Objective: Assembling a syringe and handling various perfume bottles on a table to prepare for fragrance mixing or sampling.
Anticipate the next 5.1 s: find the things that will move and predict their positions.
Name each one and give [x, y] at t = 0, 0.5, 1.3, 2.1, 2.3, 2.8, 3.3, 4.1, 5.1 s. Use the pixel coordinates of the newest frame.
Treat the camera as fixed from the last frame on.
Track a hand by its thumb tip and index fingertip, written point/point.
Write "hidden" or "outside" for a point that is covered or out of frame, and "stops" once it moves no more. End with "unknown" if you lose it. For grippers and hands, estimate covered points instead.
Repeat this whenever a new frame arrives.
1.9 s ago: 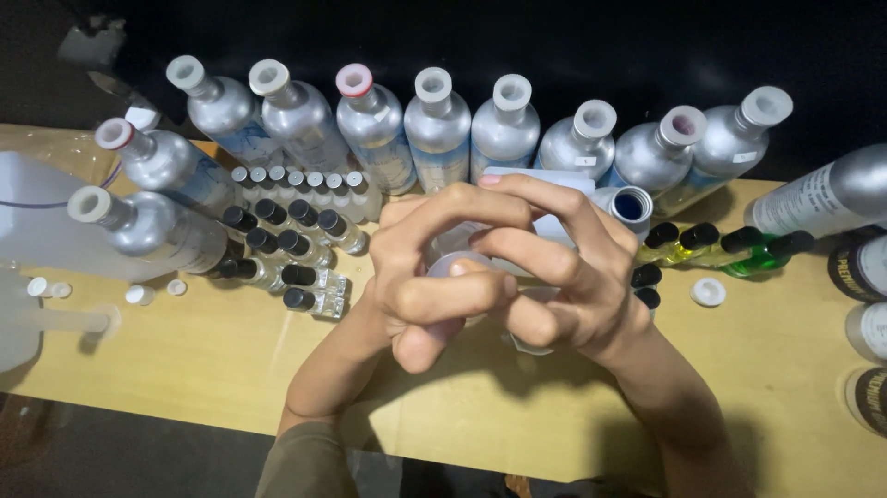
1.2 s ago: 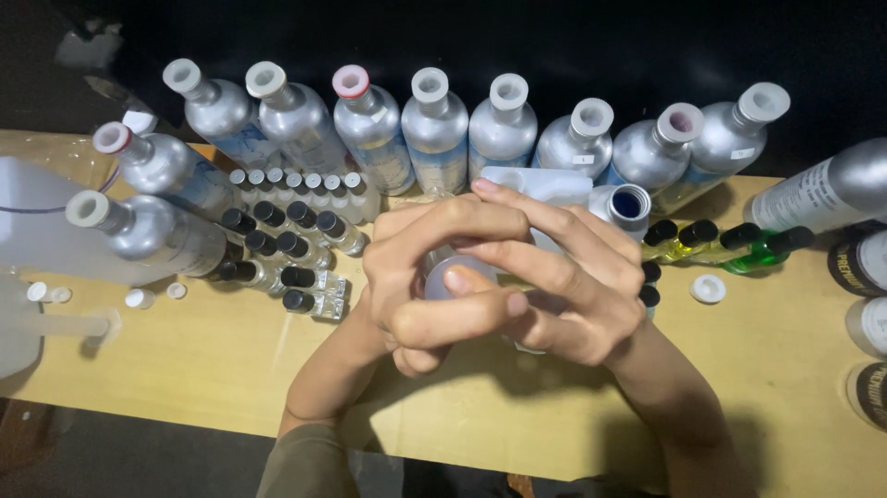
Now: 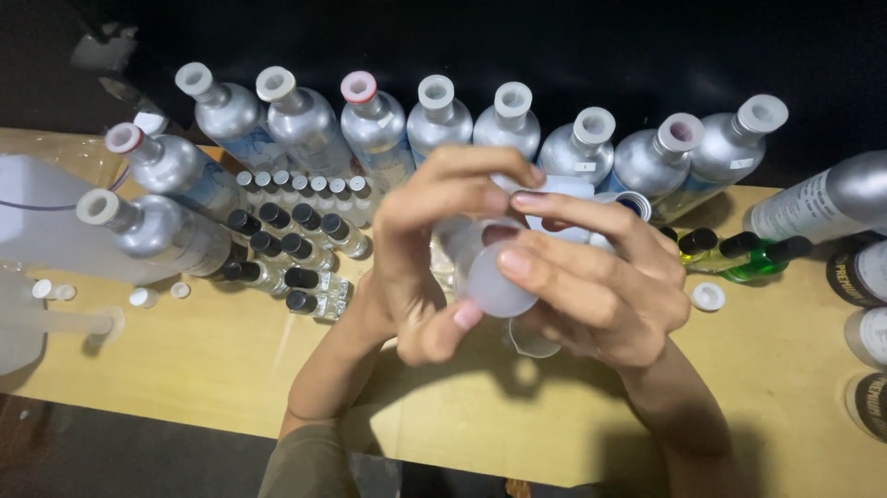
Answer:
large translucent plastic syringe with tube: [488, 263] [495, 221] [507, 246] [494, 241] [492, 235] [495, 233] [500, 242] [508, 229] [518, 234]
left hand: [473, 303]/[505, 212] [516, 232]/[531, 189] [508, 220]/[536, 240] [484, 140]/[545, 226] [474, 132]/[528, 230] [486, 163]/[533, 237] [503, 253]/[498, 274] [527, 261]/[480, 263] [537, 281]/[509, 273]
right hand: [522, 307]/[516, 252] [500, 272]/[535, 177] [461, 284]/[518, 204] [461, 259]/[496, 204] [464, 251]/[495, 196] [460, 247]/[501, 193] [486, 256]/[492, 188] [488, 251]/[500, 196] [515, 269]/[515, 198]

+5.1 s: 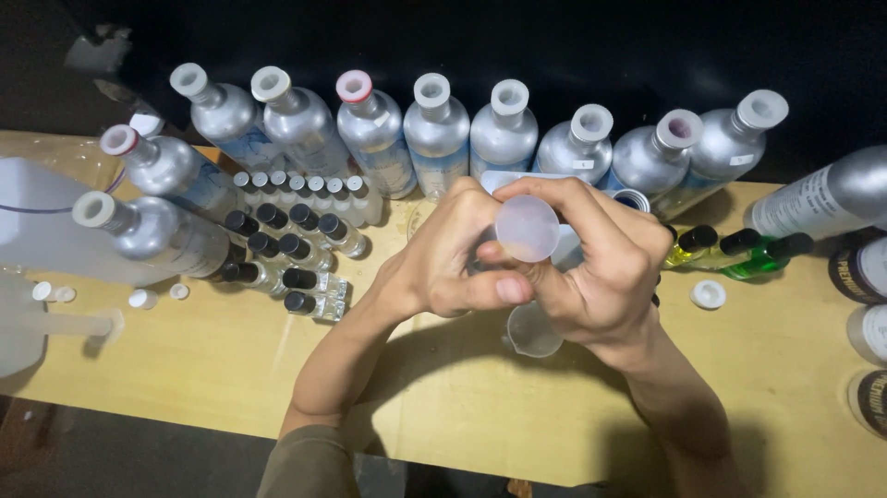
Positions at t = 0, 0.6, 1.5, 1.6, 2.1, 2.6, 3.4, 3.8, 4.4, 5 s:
large translucent plastic syringe with tube: [510, 235] [512, 234] [515, 234] [512, 235] [513, 214] [520, 221] [528, 223] [531, 224] [539, 221] [543, 224]
left hand: [529, 283]/[504, 275] [529, 286]/[495, 270] [538, 286]/[502, 268] [538, 287]/[496, 267] [539, 255]/[496, 243] [551, 267]/[521, 248] [551, 270]/[531, 248] [555, 274]/[537, 261] [558, 275]/[540, 267] [562, 278]/[538, 270]
right hand: [506, 271]/[508, 199] [496, 255]/[507, 207] [504, 249]/[525, 190] [497, 253]/[526, 194] [509, 214]/[530, 193] [519, 232]/[539, 194] [562, 234]/[561, 195] [574, 225]/[570, 192] [591, 218]/[582, 187] [610, 223]/[589, 204]

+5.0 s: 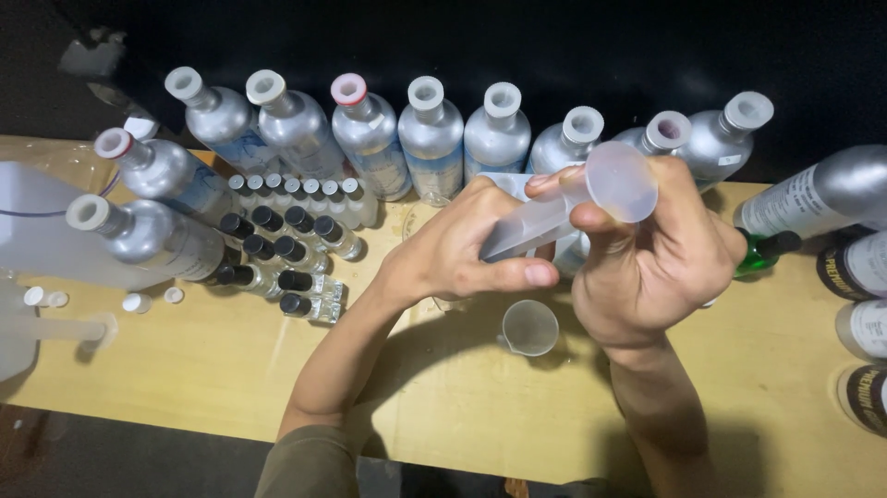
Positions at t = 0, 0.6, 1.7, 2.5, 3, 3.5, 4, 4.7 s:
large translucent plastic syringe with tube: [535, 221] [540, 198] [524, 219] [519, 229] [514, 235] [515, 233] [513, 235] [510, 241]
left hand: [554, 274]/[531, 267] [507, 214]/[532, 265] [510, 204]/[508, 263] [506, 197]/[505, 262] [519, 198]/[496, 262] [530, 199]/[491, 250] [528, 204]/[490, 251] [523, 212]/[490, 250]
right hand: [599, 218]/[579, 201] [525, 252]/[643, 104] [473, 284]/[546, 173] [467, 263]/[528, 176] [476, 284]/[522, 190] [471, 250]/[529, 234] [457, 257]/[535, 229] [457, 257]/[536, 235]

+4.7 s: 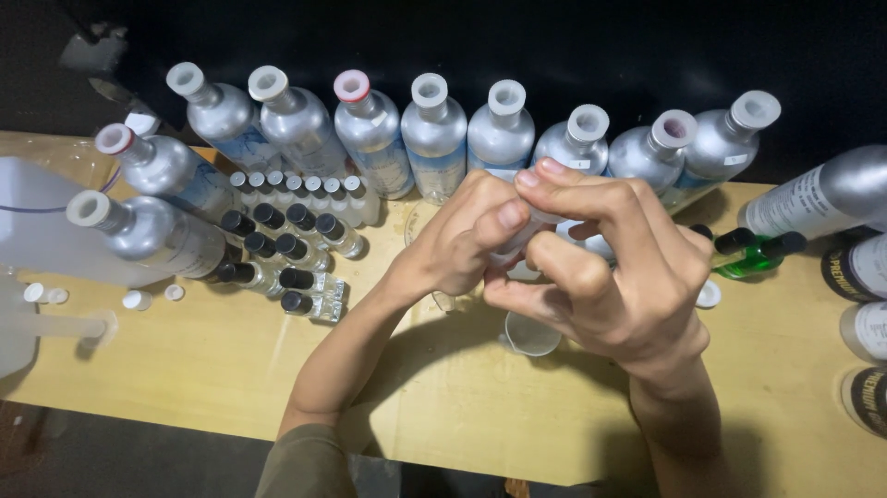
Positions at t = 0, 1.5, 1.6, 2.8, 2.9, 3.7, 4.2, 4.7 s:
large translucent plastic syringe with tube: [516, 241] [501, 251] [498, 252] [497, 256] [500, 256] [532, 270] [572, 231] [578, 242]
left hand: [530, 211]/[494, 250] [528, 221]/[541, 241] [526, 216]/[524, 249] [541, 221]/[512, 241] [533, 222]/[538, 234] [518, 310]/[586, 172] [559, 257]/[554, 244] [563, 227]/[533, 249]
right hand: [462, 256]/[543, 235] [451, 267]/[528, 247] [448, 265]/[519, 238] [479, 245]/[525, 271] [473, 256]/[514, 262] [517, 298]/[518, 246] [610, 218]/[660, 182] [613, 250]/[647, 241]

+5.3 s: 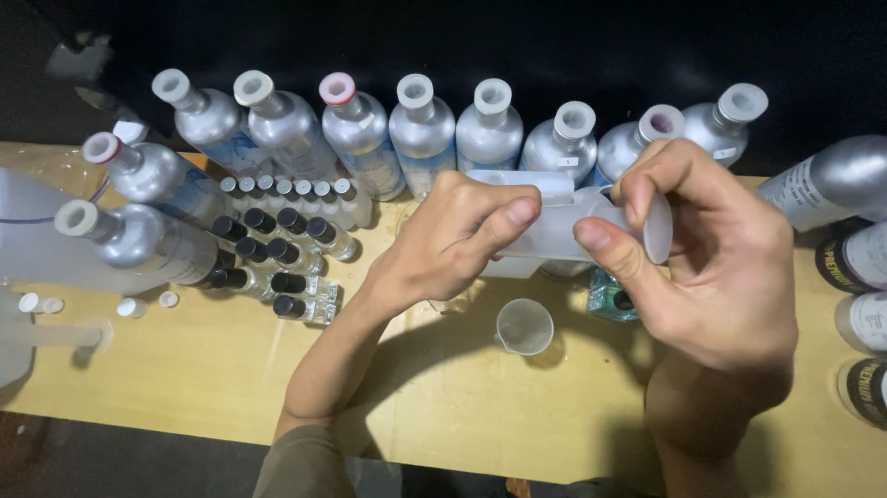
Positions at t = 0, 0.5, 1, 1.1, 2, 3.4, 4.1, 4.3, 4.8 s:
large translucent plastic syringe with tube: [561, 230] [653, 214] [648, 225] [652, 239] [767, 326] [553, 302] [479, 255] [460, 249] [448, 233]
left hand: [532, 202]/[493, 247] [514, 190]/[522, 195] [511, 186]/[483, 226] [508, 198]/[490, 228] [561, 282]/[591, 240] [492, 205]/[520, 210] [433, 284]/[452, 230] [433, 311]/[434, 215] [386, 334]/[400, 221]
right hand: [582, 223]/[628, 228] [753, 197]/[813, 210] [751, 240]/[797, 222] [756, 278]/[797, 232] [735, 370]/[738, 369] [420, 352]/[443, 361] [382, 293]/[397, 272] [389, 283]/[381, 275] [372, 300]/[357, 300]

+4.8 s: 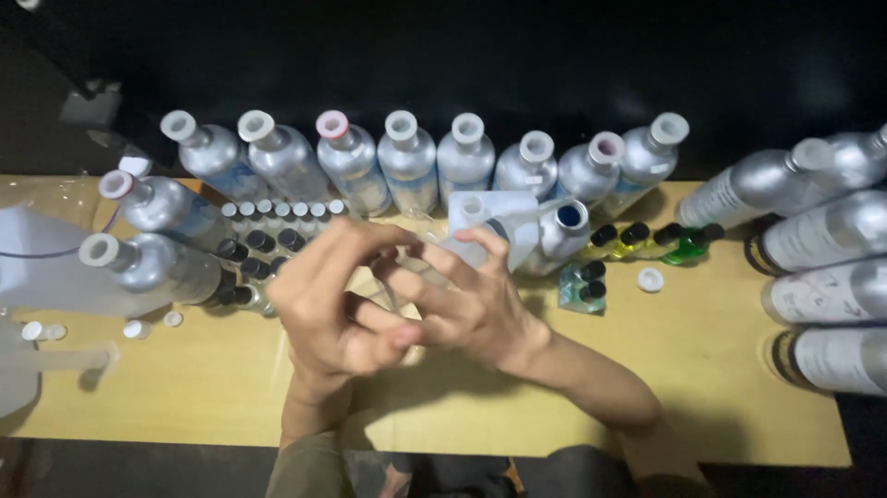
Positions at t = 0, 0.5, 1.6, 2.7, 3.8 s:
large translucent plastic syringe with tube: [443, 257] [445, 233] [453, 231] [497, 232] [499, 234]
left hand: [416, 330]/[409, 251] [416, 276]/[390, 221] [393, 252]/[394, 237] [439, 265]/[433, 269] [440, 276]/[434, 282]
right hand: [386, 309]/[373, 309] [495, 244]/[483, 210] [504, 249]/[487, 204] [526, 420]/[482, 415] [521, 411]/[483, 396]

